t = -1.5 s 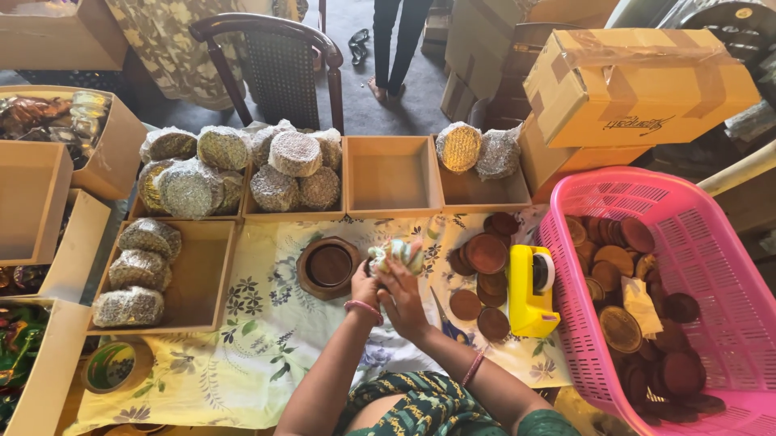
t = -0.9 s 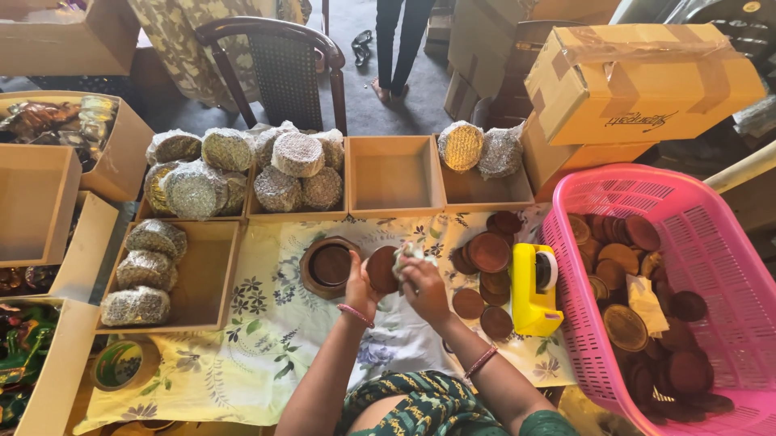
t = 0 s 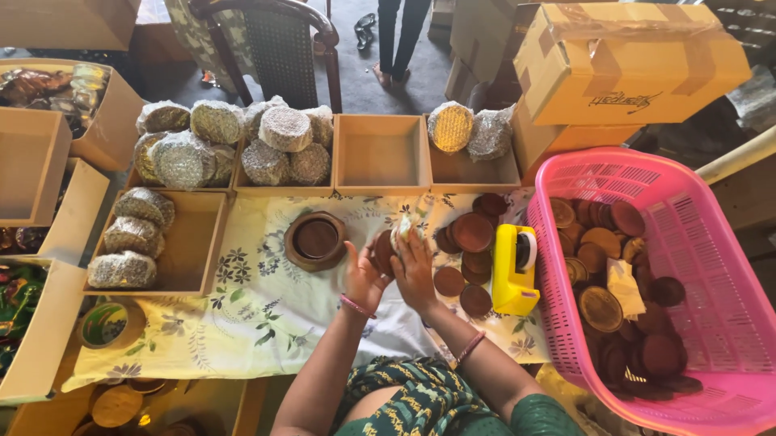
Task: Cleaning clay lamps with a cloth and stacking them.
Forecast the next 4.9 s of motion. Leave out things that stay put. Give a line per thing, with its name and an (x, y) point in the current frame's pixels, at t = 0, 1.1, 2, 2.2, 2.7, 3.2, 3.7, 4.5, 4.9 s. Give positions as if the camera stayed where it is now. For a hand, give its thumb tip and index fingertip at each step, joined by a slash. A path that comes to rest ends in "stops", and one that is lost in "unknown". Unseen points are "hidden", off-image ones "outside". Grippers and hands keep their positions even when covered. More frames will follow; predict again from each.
round brown disc (lamp/coaster): (386, 252) (349, 254) (369, 262) (363, 245) (357, 251) (366, 246) (367, 245) (354, 249) (352, 228)
crumpled patterned cleaning cloth: (403, 233) (365, 229) (386, 236) (384, 238) (371, 233) (386, 233) (386, 207) (361, 234) (369, 225)
left hand: (347, 242)/(384, 235) (330, 236)/(363, 233) (353, 242)/(380, 233) (346, 234)/(371, 225) (347, 232)/(378, 230) (347, 232)/(368, 233) (349, 230)/(371, 222) (341, 224)/(363, 223) (333, 220)/(361, 212)
right hand: (393, 259)/(397, 236) (348, 263)/(362, 229) (368, 275)/(369, 247) (371, 270)/(373, 244) (359, 260)/(364, 231) (379, 231)/(379, 228) (362, 247)/(374, 212) (357, 255)/(357, 239) (352, 259)/(367, 225)

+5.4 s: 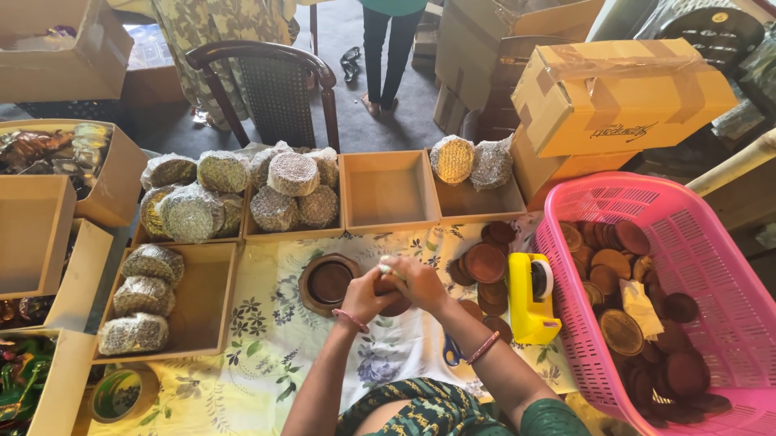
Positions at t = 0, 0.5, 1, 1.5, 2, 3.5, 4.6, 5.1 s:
round brown disc (lamp/coaster): (390, 294) (390, 285) (395, 293) (400, 298) (382, 283) (378, 279) (377, 275) (371, 276)
crumpled patterned cleaning cloth: (387, 268) (407, 267) (406, 268) (407, 267) (386, 256) (386, 265) (389, 259) (388, 257)
left hand: (396, 289)/(390, 274) (399, 287)/(391, 280) (405, 291)/(402, 283) (405, 291)/(400, 282) (374, 268)/(385, 259) (359, 265)/(373, 261) (359, 263)/(380, 261) (349, 266)/(371, 251)
right hand: (389, 274)/(387, 258) (408, 265)/(406, 268) (412, 255)/(402, 263) (412, 254)/(408, 257) (388, 275)/(386, 263) (391, 275)/(395, 262) (390, 275)/(393, 267) (375, 290)/(383, 256)

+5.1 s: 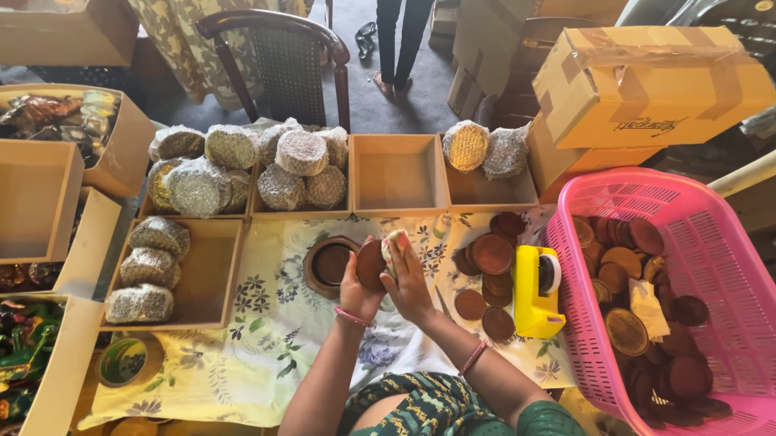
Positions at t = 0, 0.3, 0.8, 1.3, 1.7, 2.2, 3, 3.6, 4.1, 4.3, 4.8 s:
round brown disc (lamp/coaster): (375, 264) (375, 292) (384, 300) (392, 280) (383, 280) (380, 266) (387, 277) (395, 281) (381, 275) (387, 270) (390, 278)
crumpled patterned cleaning cloth: (393, 246) (376, 269) (388, 265) (407, 235) (394, 249) (373, 290) (405, 237) (421, 247) (386, 246) (410, 230) (391, 240)
left hand: (352, 253)/(375, 239) (353, 263)/(386, 258) (359, 273)/(381, 267) (372, 261)/(397, 251) (368, 260)/(392, 252) (344, 256)/(378, 256) (368, 260)/(403, 253) (383, 267)/(399, 262) (362, 257)/(392, 250) (365, 259)/(390, 249) (371, 260)/(394, 256)
right hand: (378, 278)/(387, 244) (371, 297)/(365, 272) (418, 247)/(403, 241) (392, 256)/(395, 235) (379, 275)/(377, 253) (380, 300)/(371, 291) (393, 254)/(401, 234) (426, 226)/(411, 229) (377, 269)/(373, 251) (397, 248)/(399, 230) (385, 257)/(388, 238)

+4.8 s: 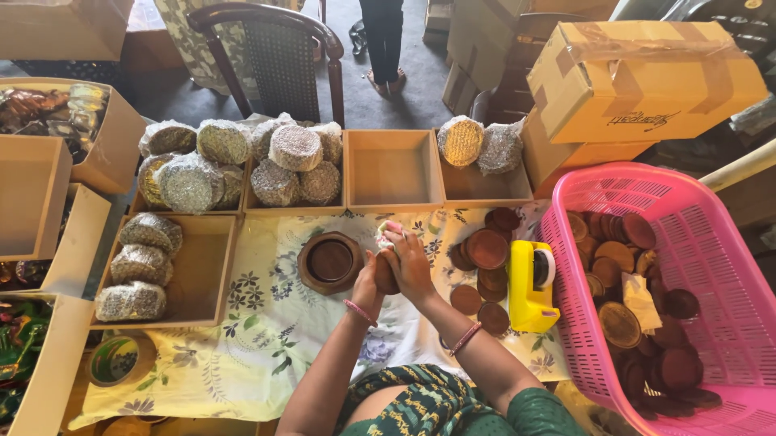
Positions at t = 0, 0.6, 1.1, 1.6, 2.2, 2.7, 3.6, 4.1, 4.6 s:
round brown disc (lamp/coaster): (388, 272) (392, 287) (391, 282) (391, 279) (393, 281) (369, 256) (384, 268) (380, 278) (393, 276)
crumpled patterned cleaning cloth: (389, 235) (387, 261) (394, 264) (393, 258) (396, 260) (384, 281) (406, 257) (380, 259) (400, 286)
left hand: (369, 255)/(392, 251) (395, 278)/(389, 263) (396, 274)/(388, 258) (397, 271)/(387, 261) (397, 275)/(386, 263) (362, 247)/(361, 235) (393, 266)/(387, 256) (364, 253)/(382, 260) (374, 264)/(389, 265)
right hand: (383, 252)/(386, 232) (384, 266)/(386, 255) (397, 258)/(401, 252) (396, 259)/(401, 248) (389, 267)/(394, 256) (375, 280)/(379, 266) (396, 234)/(391, 247) (380, 277)/(376, 265) (400, 294)/(394, 291)

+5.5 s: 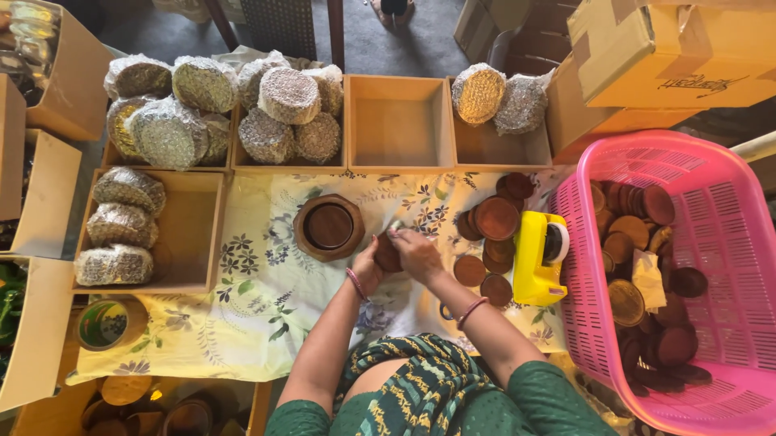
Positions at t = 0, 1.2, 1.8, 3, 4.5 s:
crumpled patterned cleaning cloth: (395, 230) (405, 240) (409, 245) (380, 236) (399, 258)
right hand: (397, 245)/(391, 237) (402, 248)/(404, 248) (403, 254)/(405, 254) (378, 267)/(374, 243) (393, 270)/(394, 250)

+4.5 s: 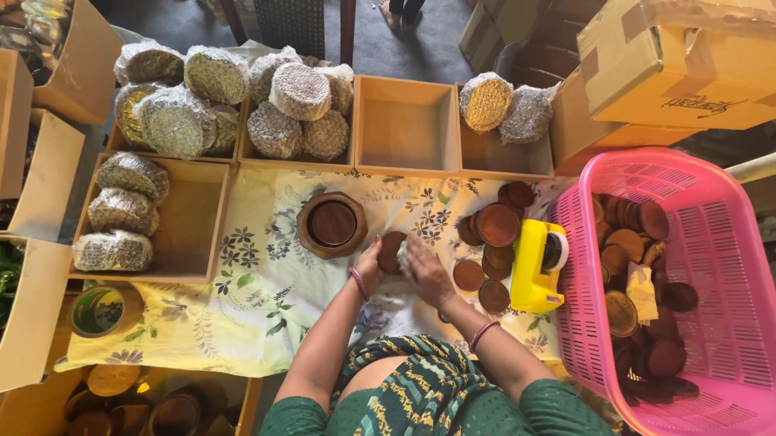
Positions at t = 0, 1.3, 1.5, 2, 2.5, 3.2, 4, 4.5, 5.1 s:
crumpled patterned cleaning cloth: (406, 257) (403, 257) (400, 233) (402, 257) (404, 246) (401, 231) (404, 240) (385, 235) (392, 239)
left hand: (377, 236)/(394, 236) (376, 233)/(396, 235) (375, 232)/(394, 233) (377, 233)/(395, 235) (367, 228)/(392, 234) stops
right hand: (400, 268)/(401, 248) (396, 288)/(397, 248) (389, 263)/(396, 226) (395, 286)/(396, 248) (374, 280)/(377, 239) (386, 259)/(391, 225) (387, 270)/(395, 233) (375, 273)/(379, 236) (376, 270)/(378, 234)

